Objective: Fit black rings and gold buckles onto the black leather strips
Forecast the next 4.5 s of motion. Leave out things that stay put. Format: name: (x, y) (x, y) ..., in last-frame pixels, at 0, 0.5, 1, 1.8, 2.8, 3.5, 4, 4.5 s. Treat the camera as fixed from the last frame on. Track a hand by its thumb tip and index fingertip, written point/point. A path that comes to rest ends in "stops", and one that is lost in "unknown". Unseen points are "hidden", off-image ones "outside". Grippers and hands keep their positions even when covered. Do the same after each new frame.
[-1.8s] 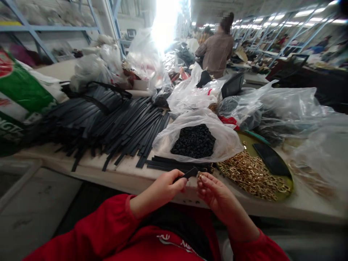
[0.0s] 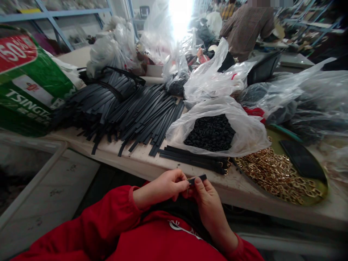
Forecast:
black leather strip: (195, 180) (194, 184) (193, 185) (196, 175) (193, 151) (190, 176) (185, 173) (183, 184)
gold buckle: (190, 183) (188, 187) (187, 185) (188, 173) hidden hidden (183, 171) (190, 184)
small black ring: hidden hidden hidden hidden (203, 150) (193, 176) (188, 174) hidden
left hand: (191, 183)/(187, 187) (188, 186)/(185, 192) (189, 188)/(184, 192) (192, 176)/(184, 179) (193, 153)/(192, 159) (187, 178)/(187, 186) (184, 176)/(186, 171) (186, 184)/(182, 181)
right hand: (195, 179)/(190, 183) (186, 189)/(188, 188) (187, 192)/(190, 189) (190, 179)/(191, 179) (205, 147)/(202, 152) (193, 175)/(194, 172) (194, 173)/(189, 172) (187, 188)/(191, 187)

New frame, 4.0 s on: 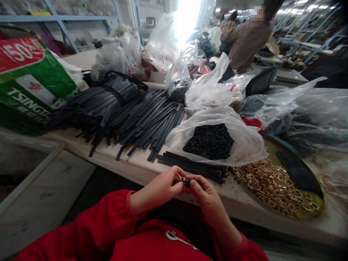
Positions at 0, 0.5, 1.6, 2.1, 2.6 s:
black leather strip: (185, 181) (181, 193) (185, 212) (185, 210) (186, 215)
gold buckle: (183, 179) (189, 193) (199, 210) (199, 214) (198, 214)
left hand: (183, 185)/(186, 179) (185, 193)/(181, 189) (184, 211)/(185, 219) (184, 213)/(179, 221) (183, 218)/(177, 226)
right hand: (194, 182)/(188, 181) (186, 197)/(190, 197) (190, 208)/(189, 213) (187, 210)/(187, 208) (189, 212)/(188, 213)

